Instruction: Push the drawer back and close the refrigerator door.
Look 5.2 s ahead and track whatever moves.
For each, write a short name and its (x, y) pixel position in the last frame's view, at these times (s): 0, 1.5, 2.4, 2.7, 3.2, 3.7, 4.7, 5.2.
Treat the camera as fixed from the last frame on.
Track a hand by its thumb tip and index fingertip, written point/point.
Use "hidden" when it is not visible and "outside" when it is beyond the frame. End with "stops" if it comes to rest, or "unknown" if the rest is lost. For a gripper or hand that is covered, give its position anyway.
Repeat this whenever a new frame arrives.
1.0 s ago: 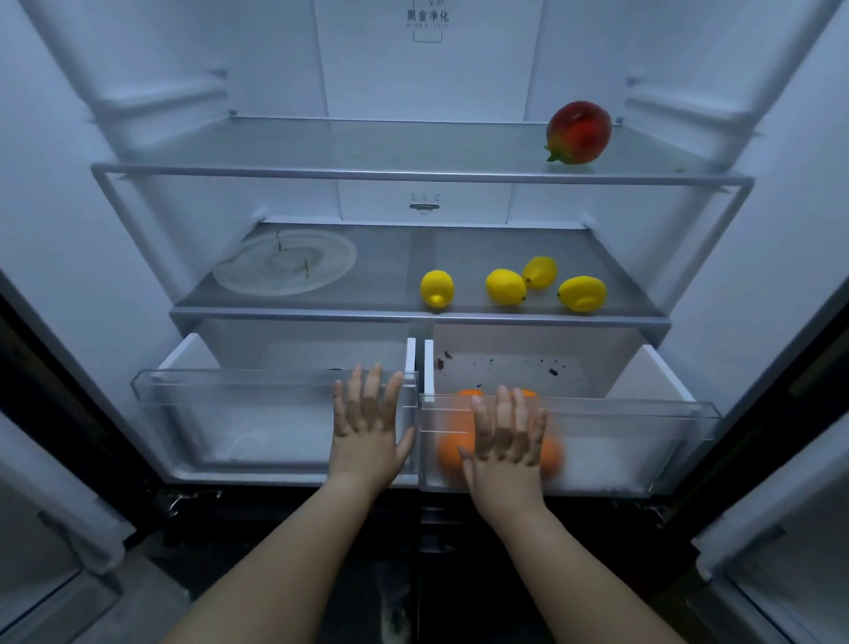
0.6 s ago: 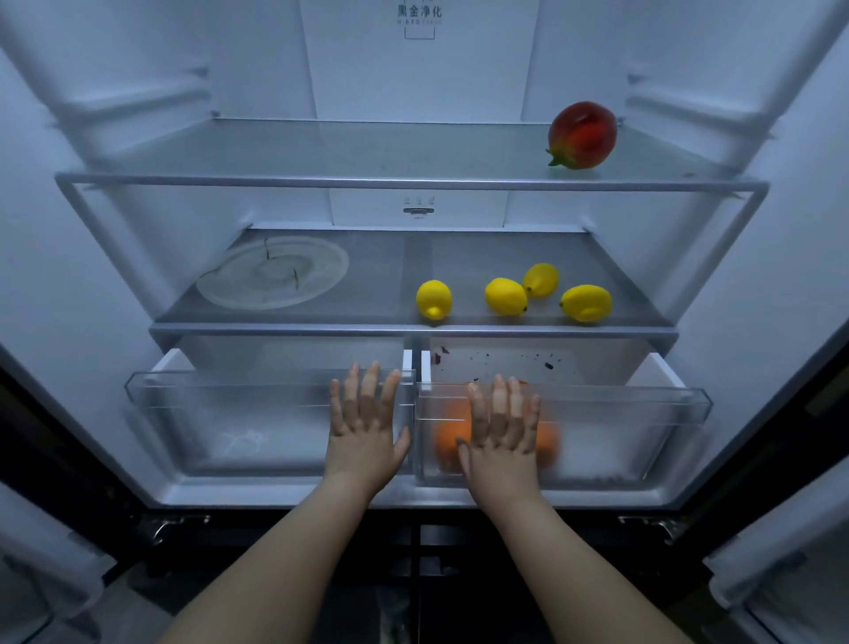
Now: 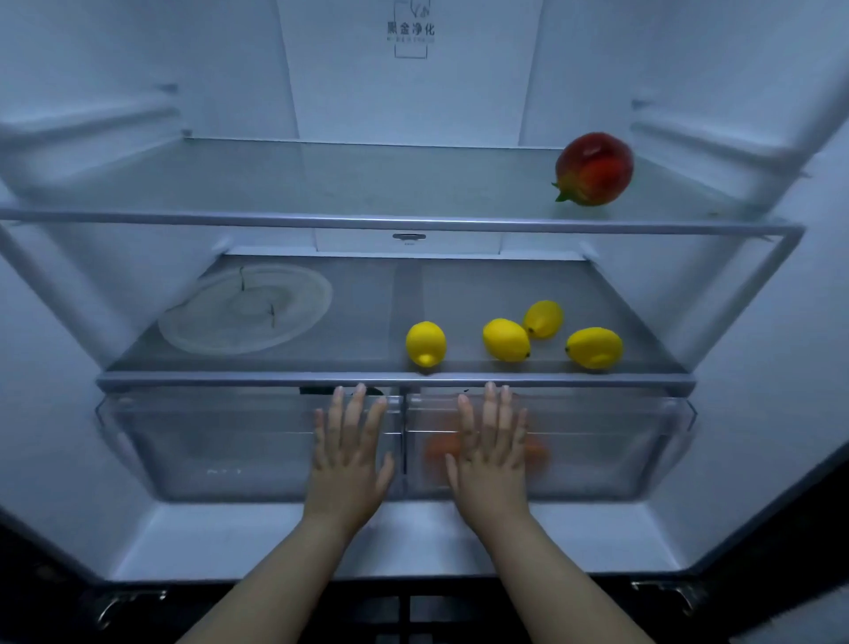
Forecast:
clear plastic fridge drawer: (255, 445) (290, 429) (290, 429) (290, 429) (290, 429) (290, 429) hidden hidden
clear plastic fridge drawer with orange fruit: (547, 445) (543, 468) stops
black refrigerator door with cola bottle: outside outside outside outside outside outside outside (6, 318)
left hand: (387, 452)/(375, 393) (304, 563)/(285, 483) outside unknown
right hand: (449, 458)/(470, 392) (444, 610)/(445, 521) outside outside outside unknown

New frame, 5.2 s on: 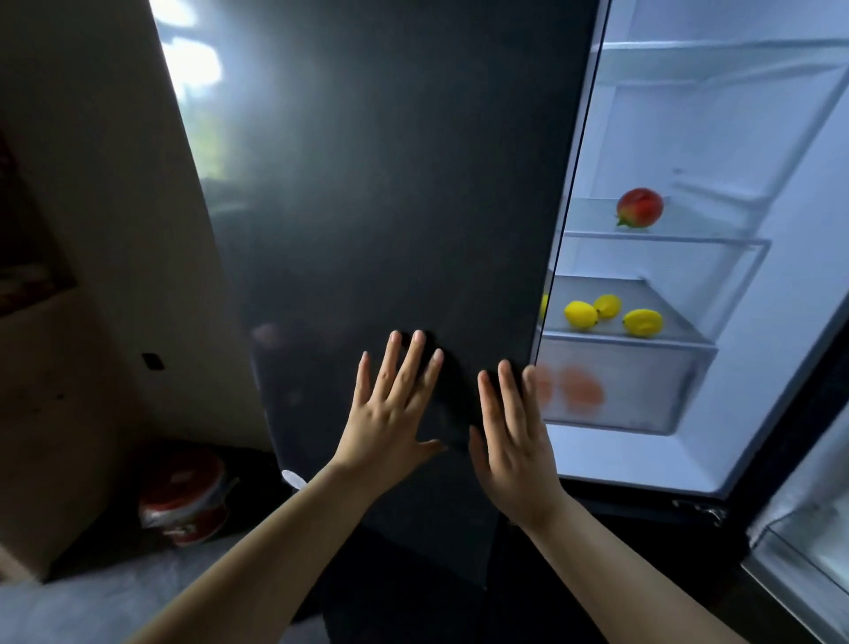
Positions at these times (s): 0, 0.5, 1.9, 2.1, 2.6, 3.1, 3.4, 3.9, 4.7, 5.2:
black refrigerator door with cola bottle: (385, 252) (376, 236) (509, 409) stops
black refrigerator door with empty shelves: (812, 518) (812, 518) (812, 518) (812, 518) outside outside outside outside (810, 289) (742, 254)
left hand: (443, 453)/(432, 348) (463, 394)/(456, 318) outside outside outside outside outside/(772, 638) outside (635, 452)/(654, 378) (579, 382)/(587, 318)
right hand: (477, 422)/(487, 373) (488, 363)/(507, 314) outside outside outside outside outside outside (657, 452)/(695, 366) (608, 388)/(627, 319)

